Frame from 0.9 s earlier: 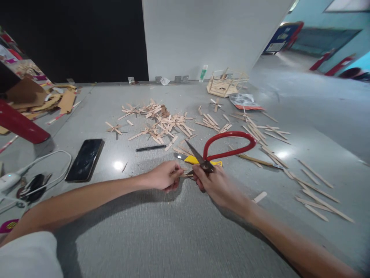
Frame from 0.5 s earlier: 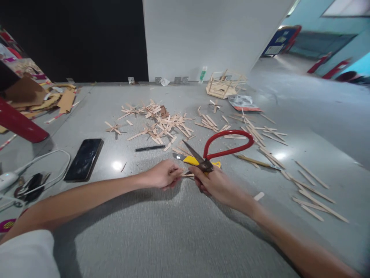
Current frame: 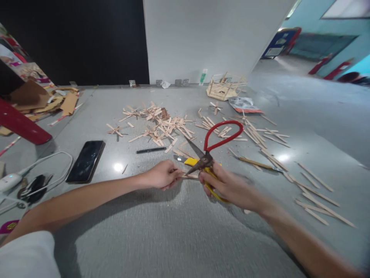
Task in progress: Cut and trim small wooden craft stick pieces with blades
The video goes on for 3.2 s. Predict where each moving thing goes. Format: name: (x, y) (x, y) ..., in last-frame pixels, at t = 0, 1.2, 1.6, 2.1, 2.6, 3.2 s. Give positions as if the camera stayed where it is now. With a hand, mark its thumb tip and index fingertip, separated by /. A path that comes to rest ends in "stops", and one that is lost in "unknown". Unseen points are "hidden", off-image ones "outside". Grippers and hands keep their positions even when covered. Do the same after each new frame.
scissors with red and yellow handles: (208, 160) (209, 158) (210, 160) (211, 179) (204, 183) (203, 177)
wooden craft stick: (188, 177) (184, 175) (184, 176) (175, 163) (174, 160) (173, 156)
left hand: (184, 172)/(177, 183) (181, 172)/(174, 182) (181, 171)/(174, 182) (170, 161)/(164, 167) (168, 158)/(164, 165) (168, 154)/(159, 162)
right hand: (198, 171)/(204, 179) (233, 166)/(214, 149) (234, 163)/(218, 146) (211, 185)/(218, 187) (204, 194)/(209, 187) (200, 188)/(209, 178)

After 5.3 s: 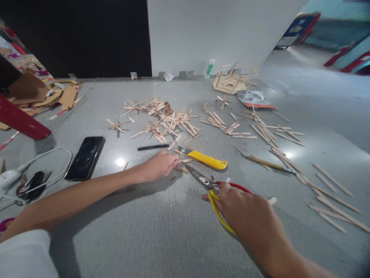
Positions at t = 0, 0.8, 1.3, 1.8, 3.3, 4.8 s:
scissors with red and yellow handles: (212, 186) (210, 182) (209, 181) (217, 189) (202, 163) (202, 163)
wooden craft stick: (182, 161) (181, 159) (181, 158) (173, 141) (217, 187) (187, 179)
left hand: (178, 161)/(172, 170) (172, 164)/(169, 169) (175, 161)/(169, 169) (168, 143)/(166, 154) (200, 182)/(193, 195) (178, 179)/(171, 187)
right hand: (210, 189)/(221, 200) (229, 189)/(220, 194) (216, 189)/(218, 194) (219, 198)/(225, 201) (220, 190)/(213, 185) (192, 168)/(182, 166)

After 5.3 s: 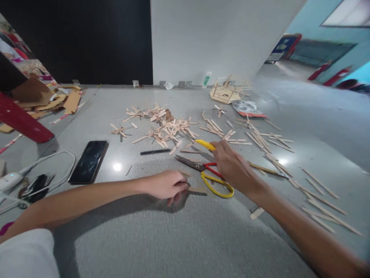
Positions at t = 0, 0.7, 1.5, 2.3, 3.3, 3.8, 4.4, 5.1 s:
yellow utility knife: (210, 147) (202, 171) (201, 176) (200, 182) (205, 183) (207, 183) stops
wooden craft stick: (194, 189) (186, 176) stops
left hand: (188, 188)/(181, 196) (178, 175)/(171, 181) (179, 175)/(171, 181) (177, 175)/(170, 180) (179, 176)/(171, 181) (182, 174)/(170, 180) (180, 174)/(172, 183) (180, 174)/(172, 183)
right hand: (216, 153)/(207, 150) (214, 185)/(198, 174) unknown

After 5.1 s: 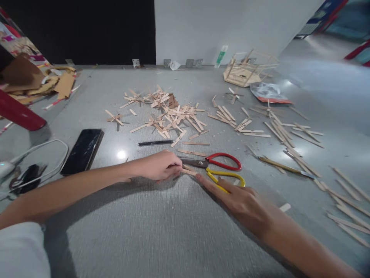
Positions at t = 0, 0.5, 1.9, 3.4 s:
yellow utility knife: (219, 187) hidden (261, 207) (216, 195)
wooden craft stick: (188, 172) (188, 168) (215, 170) (188, 173)
left hand: (181, 170)/(171, 179) (180, 167)/(173, 177) (201, 179)/(213, 171) (181, 171)/(176, 179)

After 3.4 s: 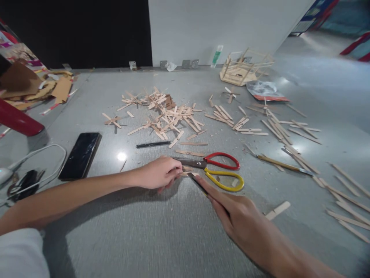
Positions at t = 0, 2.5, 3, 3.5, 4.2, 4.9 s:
yellow utility knife: (214, 195) (210, 191) (218, 206) (212, 196) (220, 201) (229, 207)
wooden craft stick: (186, 175) (186, 172) (187, 170) (186, 170) (186, 169) (185, 164)
right hand: (214, 197)/(196, 174) (227, 200)/(191, 181) (205, 187)/(193, 172) (209, 192)/(188, 175) (210, 202)/(187, 175) (210, 181)/(199, 170)

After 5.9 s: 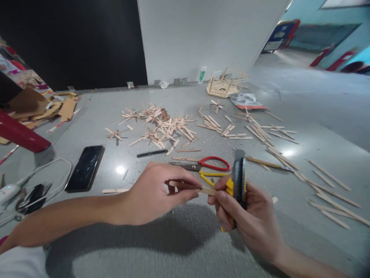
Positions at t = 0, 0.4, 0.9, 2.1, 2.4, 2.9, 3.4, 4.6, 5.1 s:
yellow utility knife: (237, 188) (228, 186) (209, 197) (208, 193) (202, 198) (214, 197) (213, 205) (215, 197) (220, 194)
wooden craft stick: (202, 190) (196, 184) (180, 184) (178, 183) (182, 181) (192, 172) (191, 166) stops
left hand: (198, 193)/(202, 190) (193, 181)/(188, 196) (174, 177)/(167, 185) (179, 184)/(165, 188) (178, 178)/(169, 187) (184, 171)/(176, 184) (183, 171)/(175, 181) (188, 169)/(178, 189) (188, 166)/(180, 187)
right hand: (214, 186)/(216, 190) (213, 184)/(213, 189) (221, 204)/(186, 186) (220, 199)/(186, 187) (205, 197)/(191, 184) (201, 195)/(198, 190) (202, 196)/(192, 197) (208, 197)/(199, 183) (211, 195)/(205, 180)

